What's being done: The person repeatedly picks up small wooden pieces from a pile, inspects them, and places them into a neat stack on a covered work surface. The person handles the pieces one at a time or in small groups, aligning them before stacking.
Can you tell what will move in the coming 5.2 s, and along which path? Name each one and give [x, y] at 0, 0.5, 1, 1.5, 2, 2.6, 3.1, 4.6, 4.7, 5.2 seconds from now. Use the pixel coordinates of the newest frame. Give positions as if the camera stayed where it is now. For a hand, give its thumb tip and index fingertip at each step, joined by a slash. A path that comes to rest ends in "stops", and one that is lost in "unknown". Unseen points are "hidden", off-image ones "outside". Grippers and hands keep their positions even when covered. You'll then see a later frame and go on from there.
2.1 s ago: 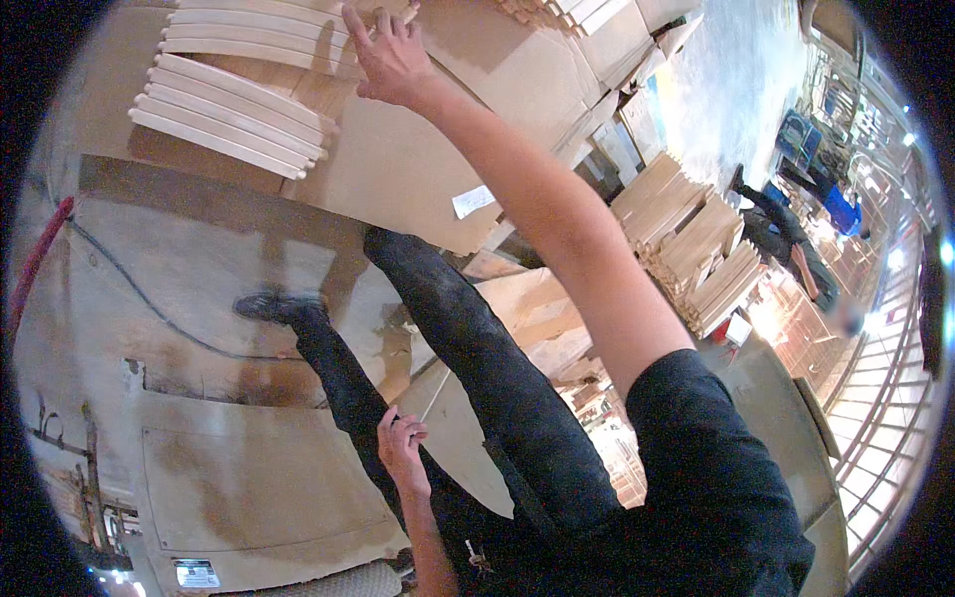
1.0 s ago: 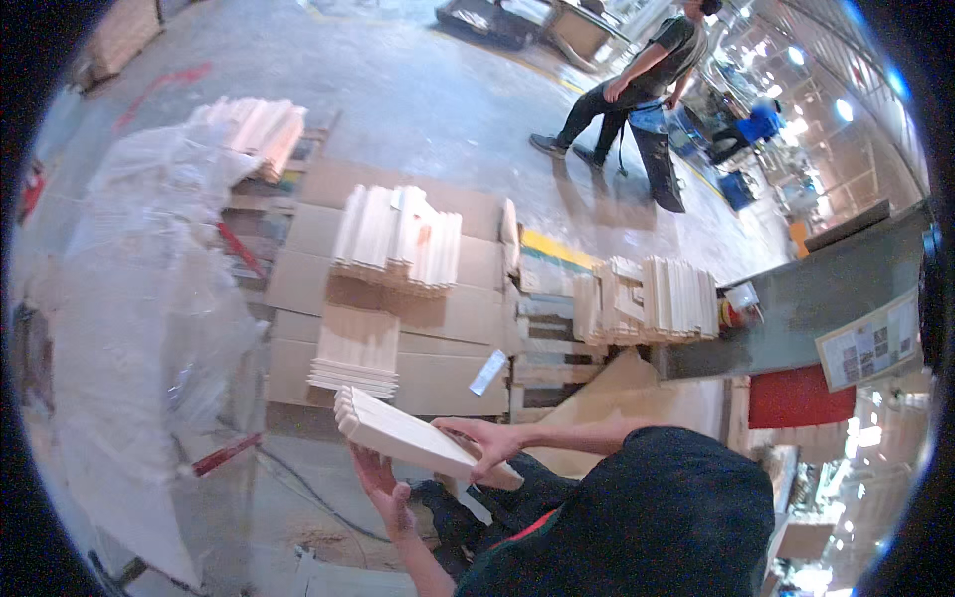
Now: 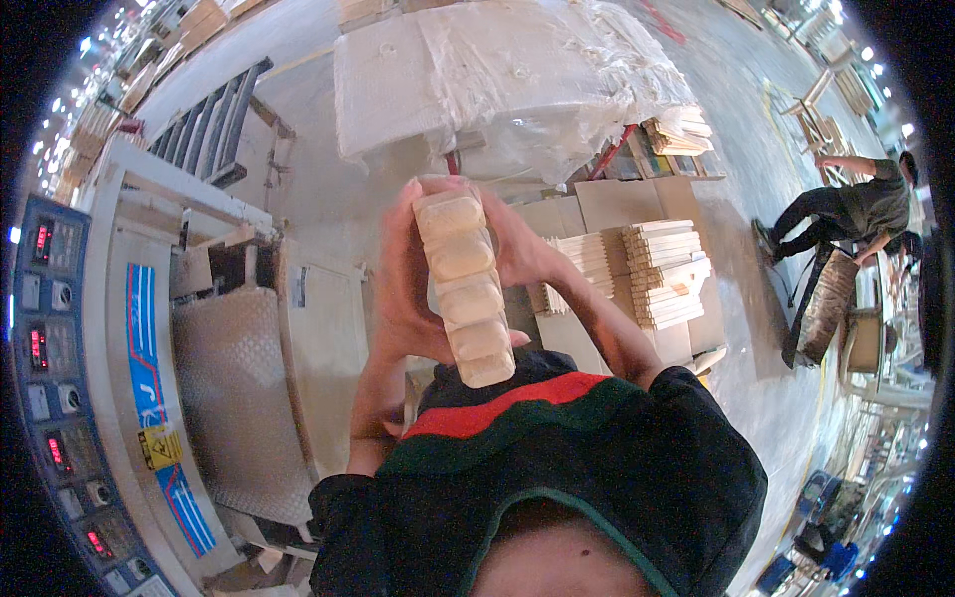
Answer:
bundle of curved wooden slats: [463, 284] [277, 369] [208, 365] [200, 356] hidden hidden hidden hidden hidden hidden
bundle of curved wooden slats: [549, 284] [549, 284] [549, 284] [549, 284] [549, 284] [550, 282] [581, 255] [311, 314] [281, 364] [211, 366]
left hand: [465, 317]/[416, 169] [245, 404]/[237, 340] [304, 445]/[300, 406] [328, 436]/[337, 415] [445, 369]/[442, 368] [487, 377]/[477, 379] [562, 266]/[549, 224] [253, 358]/[245, 262] [237, 400]/[224, 330] [288, 420]/[289, 375]
right hand: [467, 295]/[454, 182] [383, 381]/[348, 327] [239, 385]/[220, 346] [256, 358]/[249, 326] [564, 321]/[588, 308] [544, 298]/[553, 305] [565, 338]/[593, 281] [439, 339]/[415, 237] [391, 373]/[357, 294] [242, 385]/[227, 341]

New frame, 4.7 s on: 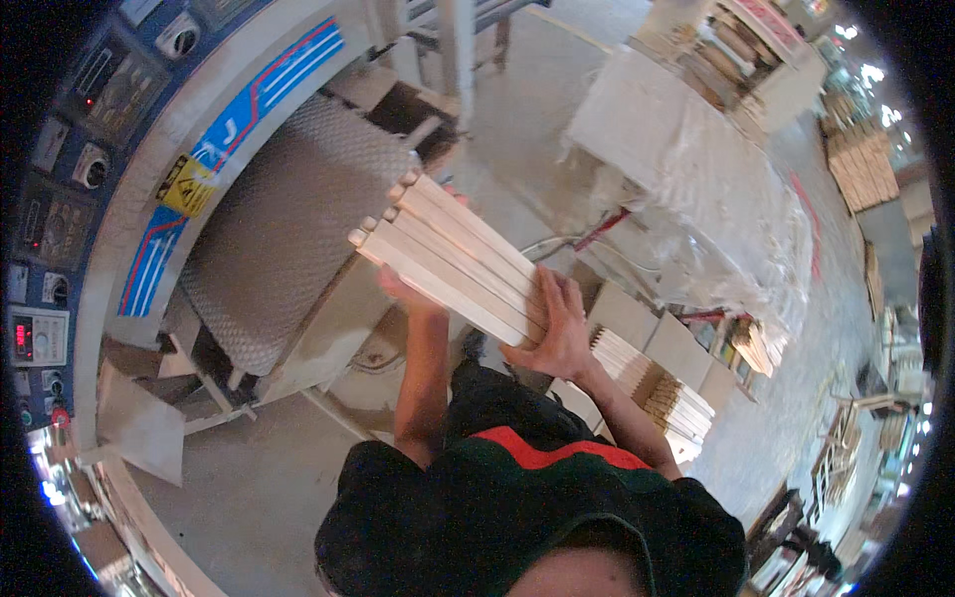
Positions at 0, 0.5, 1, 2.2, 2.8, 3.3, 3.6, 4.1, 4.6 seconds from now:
bundle of curved wooden slats: [455, 261] [306, 179] [303, 166] hidden hidden hidden hidden hidden hidden
left hand: [364, 247]/[411, 173] [335, 290]/[372, 254] [379, 306]/[403, 295] [523, 421]/[508, 423] [523, 414]/[509, 420] [526, 416]/[514, 422] [522, 415]/[512, 421] [526, 411]/[516, 418] [538, 394]/[533, 389]
right hand: [507, 345]/[545, 263] [313, 220]/[339, 173] [385, 241]/[407, 210] [598, 392]/[607, 377] [591, 406]/[602, 385] [592, 393]/[603, 379] [600, 385]/[604, 377] [602, 388]/[601, 383] [629, 395]/[629, 402]

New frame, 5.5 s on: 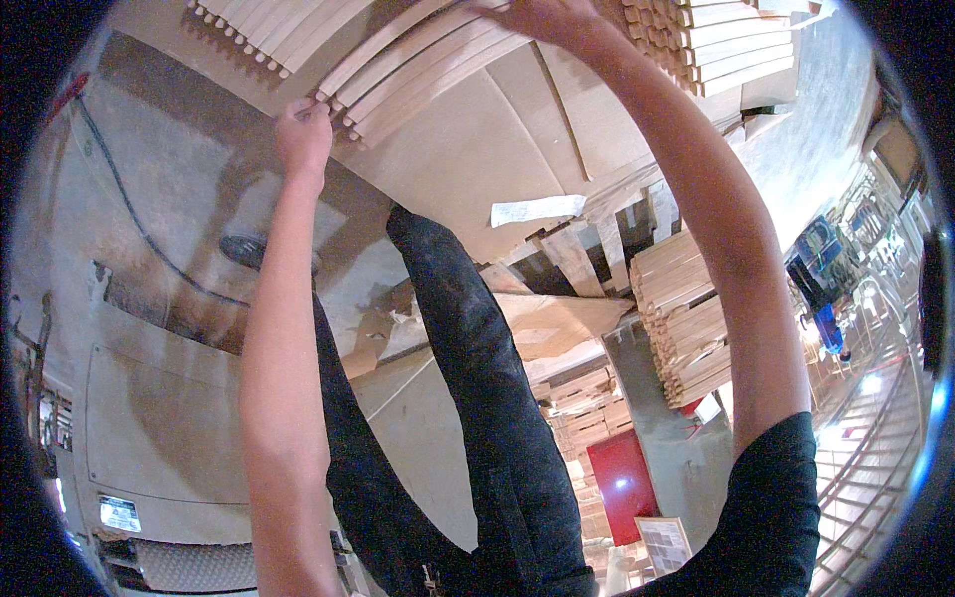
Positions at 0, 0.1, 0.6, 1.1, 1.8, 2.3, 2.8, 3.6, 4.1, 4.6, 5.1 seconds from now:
bundle of curved wooden slats: [421, 63] [421, 65] [438, 84] hidden hidden hidden outside outside outside hidden hidden
bundle of curved wooden slats: [298, 27] [298, 27] [298, 27] [298, 27] [298, 27] [298, 27] [298, 27] [298, 27] [298, 27] [298, 27] outside
left hand: [324, 107]/[313, 101] [323, 107]/[316, 96] [315, 157]/[307, 140] unknown
right hand: [485, 8]/outside [469, 54]/outside [507, 94]/[456, 29] outside unknown

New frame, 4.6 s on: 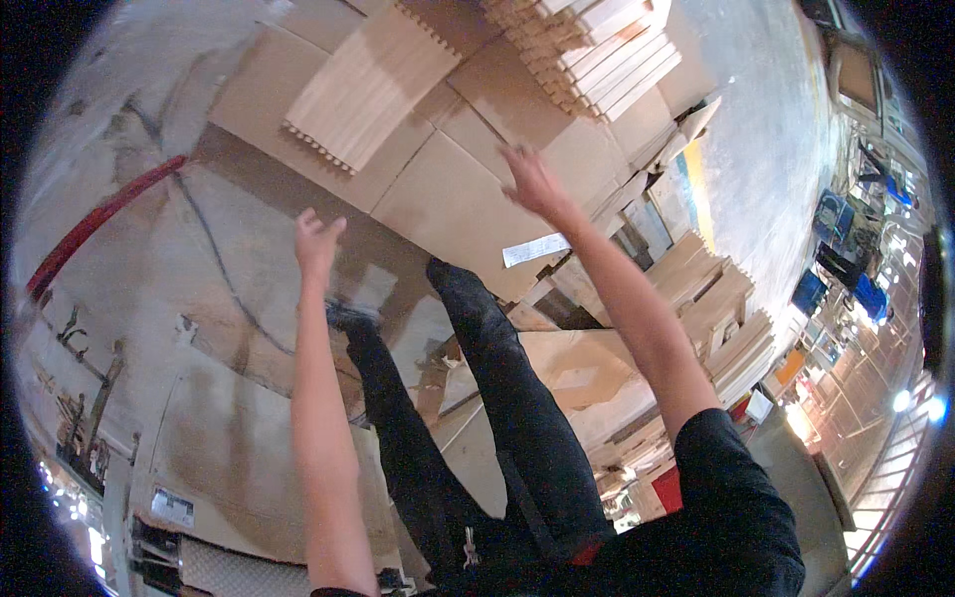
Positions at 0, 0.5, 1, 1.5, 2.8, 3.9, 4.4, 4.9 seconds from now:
bundle of curved wooden slats: [391, 101] [387, 112] [375, 139] [358, 158] hidden outside outside outside
left hand: [344, 222]/[314, 212] [368, 173]/[314, 163] [352, 206]/[302, 189] [356, 247]/[313, 238] unknown
right hand: [503, 184]/[499, 148] [433, 84]/[433, 42] [408, 117]/[397, 79] [400, 162]/[360, 128] unknown

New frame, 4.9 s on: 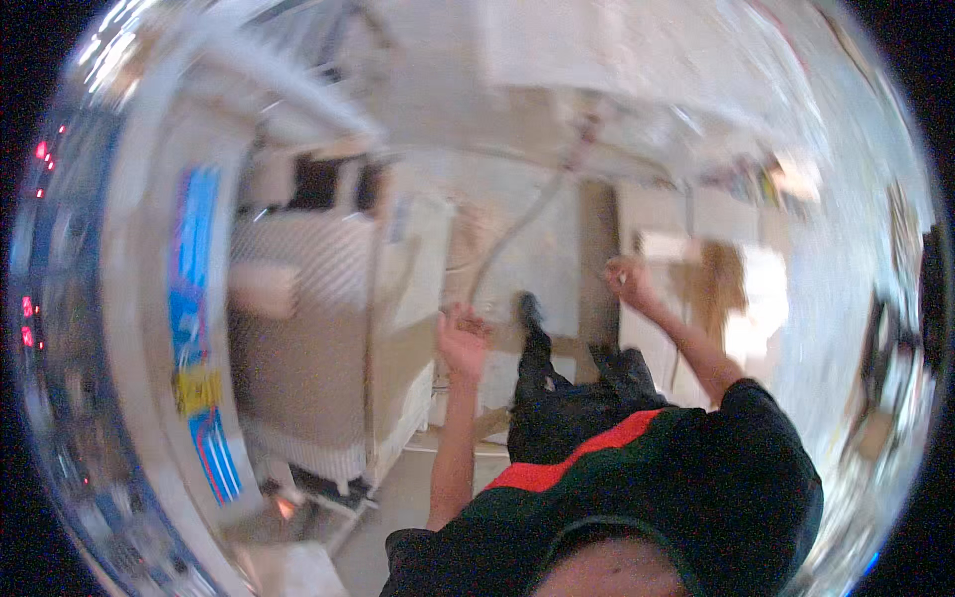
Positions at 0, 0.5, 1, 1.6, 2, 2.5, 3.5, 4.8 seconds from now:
bundle of curved wooden slats: [670, 248] [670, 248] [646, 231] [653, 303] [623, 340] [607, 367] [409, 363] [242, 278]
left hand: [438, 321]/[455, 306] [526, 391]/[512, 384] [539, 434]/[527, 429] [634, 375]/[624, 277] [624, 405]/[610, 242] [610, 423]/[585, 271] [419, 383]/[387, 312] [438, 295]/[454, 281]
right hand: [603, 277]/[606, 266] [678, 284]/[674, 267] [666, 265]/[668, 243] [621, 375]/[624, 289] [581, 330]/[583, 208] [570, 333]/[570, 212] [525, 385]/[506, 301] [578, 270]/[581, 263]

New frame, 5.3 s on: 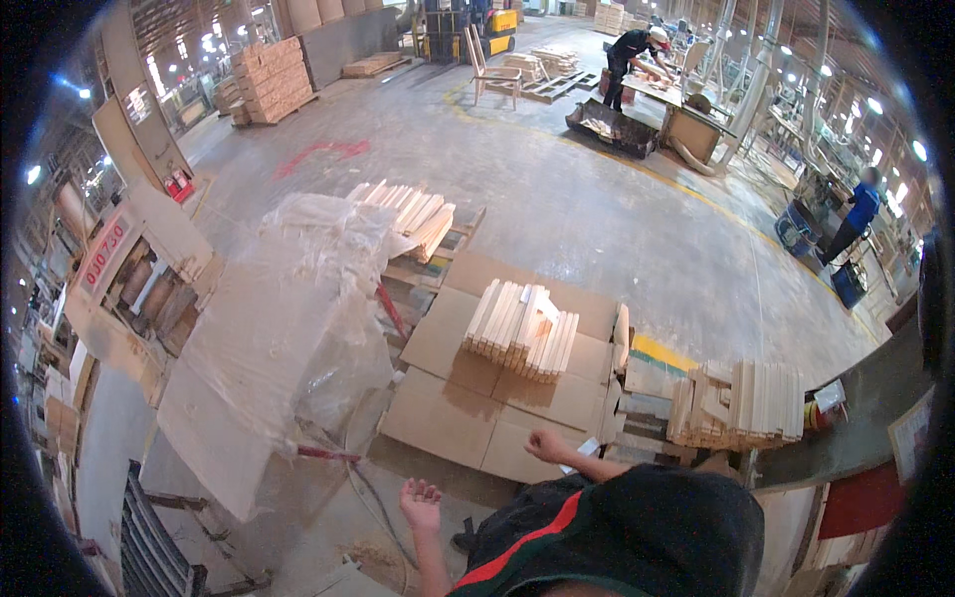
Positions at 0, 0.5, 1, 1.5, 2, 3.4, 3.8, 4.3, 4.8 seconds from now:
left hand: [403, 487]/[411, 482] [413, 470]/[421, 467] [313, 492]/[324, 497] [243, 482]/[270, 510] [253, 491]/[279, 518] [474, 336]/[455, 327] stops
right hand: [525, 449]/[533, 447] [554, 412]/[558, 411] [420, 380]/[421, 373] [329, 350]/[327, 327] [378, 377]/[374, 360] [530, 358]/[543, 361] [543, 362]/[547, 371] [561, 375]/[547, 373] [558, 379]/[547, 369]

